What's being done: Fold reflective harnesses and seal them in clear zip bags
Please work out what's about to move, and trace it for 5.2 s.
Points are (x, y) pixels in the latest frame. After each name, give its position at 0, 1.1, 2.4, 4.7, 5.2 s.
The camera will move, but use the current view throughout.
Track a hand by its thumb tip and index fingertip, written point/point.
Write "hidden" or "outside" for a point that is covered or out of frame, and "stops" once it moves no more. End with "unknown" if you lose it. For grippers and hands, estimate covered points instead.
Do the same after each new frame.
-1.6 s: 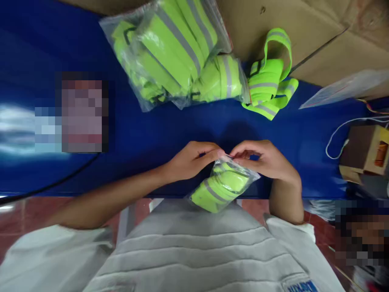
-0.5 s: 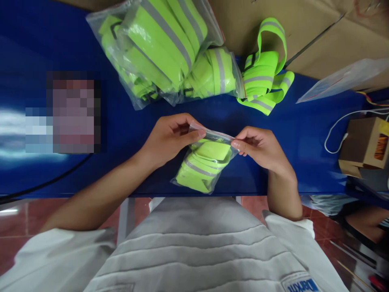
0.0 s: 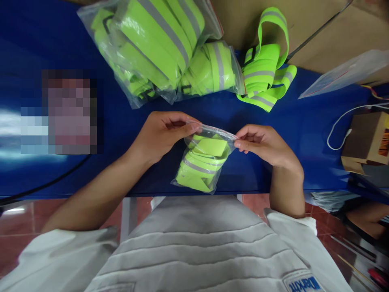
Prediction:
clear zip bag with folded harness: (203, 161) (205, 161) (208, 171) (221, 163) (221, 163)
left hand: (203, 127)/(201, 125) (205, 128)/(204, 130) (214, 138)/(215, 140) (221, 173)/(227, 146) (221, 174)/(227, 146)
right hand: (232, 146)/(234, 143) (227, 139)/(230, 142) (219, 146)/(221, 145) unknown

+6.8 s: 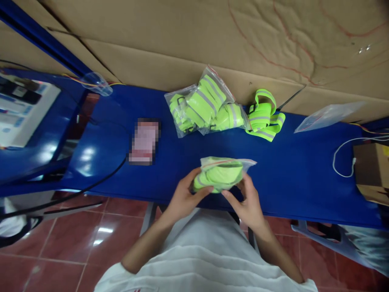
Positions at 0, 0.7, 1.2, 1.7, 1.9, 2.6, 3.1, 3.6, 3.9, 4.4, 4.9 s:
clear zip bag with folded harness: (221, 174) (198, 141) (194, 142) stops
neon reflective harness with black buckle: (264, 118) (264, 118) (264, 118) (258, 116) (261, 115) (271, 128) (270, 130) (236, 168) (232, 163) (230, 158) (245, 152)
left hand: (210, 185)/(205, 169) (194, 155)/(196, 140) (241, 184)/(245, 184) (236, 183)/(242, 183) (242, 170)/(252, 165) (155, 156)/(145, 139) (170, 163)/(174, 157) (245, 160)/(238, 138) (228, 141)/(233, 139) (222, 163)/(225, 126) (235, 158)/(241, 138)
right hand: (225, 190)/(235, 169) (267, 154)/(265, 141) (318, 108)/(323, 113) (252, 124)/(262, 100) (261, 120)/(270, 100) (274, 123)/(278, 107) (275, 125)/(282, 108) (233, 170)/(223, 147) (248, 174)/(231, 146) (245, 164)/(235, 146) (263, 113)/(245, 118)

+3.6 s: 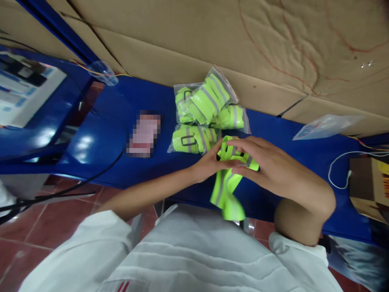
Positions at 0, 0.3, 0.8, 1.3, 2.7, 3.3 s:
neon reflective harness with black buckle: (232, 169) (229, 163) (227, 157) (242, 152) (241, 154) (247, 150)
left hand: (242, 162)/(237, 141) (227, 142)/(232, 140) (219, 162)/(226, 127) (232, 158)/(240, 139) (236, 130)/(244, 121) (233, 129)/(239, 105)
right hand: (230, 170)/(222, 147) (243, 176)/(229, 146) (241, 165)/(234, 147) (263, 117)/(246, 121) (244, 145)/(245, 114) (263, 131)/(264, 101)

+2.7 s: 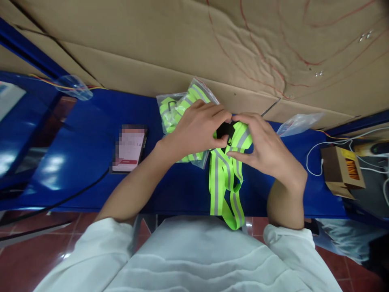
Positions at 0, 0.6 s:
left hand: (222, 135)/(229, 126) (220, 136)/(223, 113)
right hand: (231, 149)/(229, 121) (246, 135)/(244, 108)

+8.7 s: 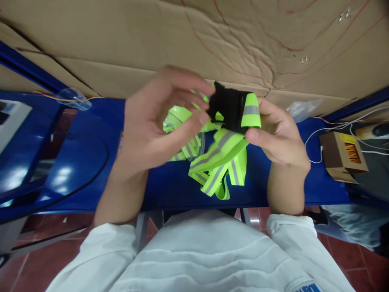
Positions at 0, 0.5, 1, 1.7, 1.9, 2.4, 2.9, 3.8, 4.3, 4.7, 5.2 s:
neon reflective harness with black buckle: (226, 142) (247, 140) (243, 138) (234, 149) (241, 142) (246, 136) (229, 127) (219, 143) (220, 140) (217, 140) (219, 147)
left hand: (211, 132)/(218, 85) (228, 162)/(231, 84) (218, 123)/(221, 115) (222, 158)/(222, 144) (240, 140)/(245, 136) (237, 150)/(232, 136) (182, 117)/(193, 136) (236, 122)/(215, 140) (234, 123)/(230, 119) (232, 129)/(229, 117) (229, 118)/(232, 123)

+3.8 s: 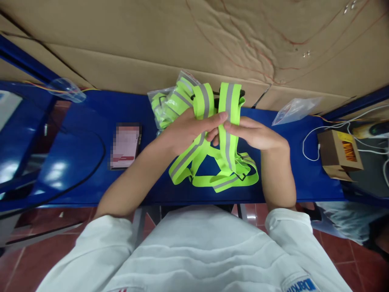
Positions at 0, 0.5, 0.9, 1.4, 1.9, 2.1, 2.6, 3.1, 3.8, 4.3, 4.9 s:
neon reflective harness with black buckle: (218, 138) (219, 135) (215, 135) (217, 142) (218, 145) (219, 144) (218, 143) (217, 144) (217, 142) (223, 129) (213, 137)
left hand: (235, 116)/(214, 134) (234, 118)/(229, 114) (231, 124)/(228, 113) (228, 112)/(231, 118) (236, 139)/(236, 119) (233, 148)/(236, 135) (234, 148)/(230, 147) (234, 146)/(231, 143) (229, 158)/(230, 160) (230, 151)/(233, 150) (223, 154)/(230, 155)
right hand: (224, 131)/(211, 141) (231, 111)/(234, 121) (229, 120)/(234, 97) (233, 118)/(220, 106) (229, 117)/(220, 113) (231, 115)/(235, 129) (226, 105)/(223, 106) (215, 124)/(210, 113) (220, 109)/(214, 109) (221, 114)/(219, 114) (210, 124)/(205, 113)

